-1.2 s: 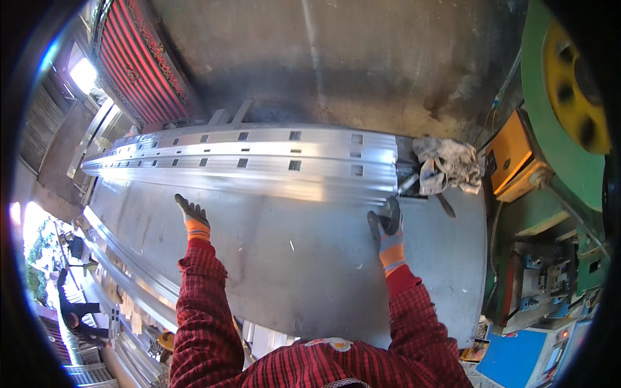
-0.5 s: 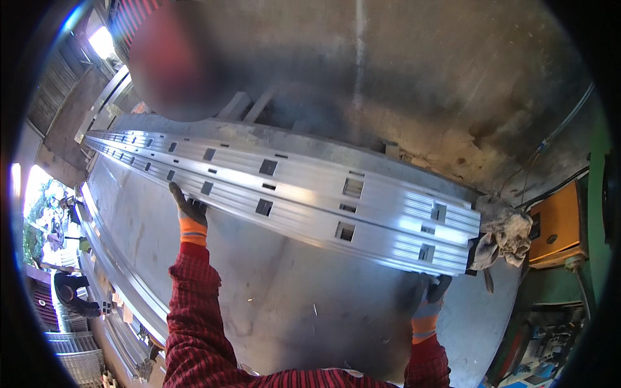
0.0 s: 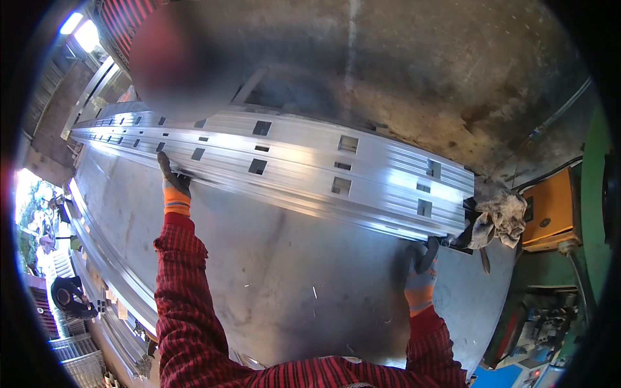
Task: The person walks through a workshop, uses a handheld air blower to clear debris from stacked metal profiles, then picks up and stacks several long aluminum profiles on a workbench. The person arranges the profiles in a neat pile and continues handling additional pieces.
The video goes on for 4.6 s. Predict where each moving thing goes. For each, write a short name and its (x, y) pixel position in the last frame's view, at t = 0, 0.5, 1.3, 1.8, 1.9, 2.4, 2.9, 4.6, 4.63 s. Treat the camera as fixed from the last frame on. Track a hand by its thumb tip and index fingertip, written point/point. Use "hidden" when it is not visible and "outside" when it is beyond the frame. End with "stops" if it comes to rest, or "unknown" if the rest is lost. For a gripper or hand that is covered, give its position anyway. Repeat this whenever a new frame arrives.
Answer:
stack of long punched aluminum profiles: (217, 148) (225, 147) (185, 137) (162, 148) stops
left hand: (158, 156)/(169, 153) (165, 154)/(172, 151) (199, 127)/(188, 154) (172, 154)/(187, 148) (173, 192)/(191, 169) outside outside outside outside
right hand: (408, 259)/(421, 242) (411, 252)/(417, 237) (456, 154)/(446, 153) (451, 134)/(448, 127) (455, 128)/(457, 115) (293, 313)/(279, 306) (276, 312)/(262, 287) (196, 382)/(195, 373) (190, 377)/(188, 369)

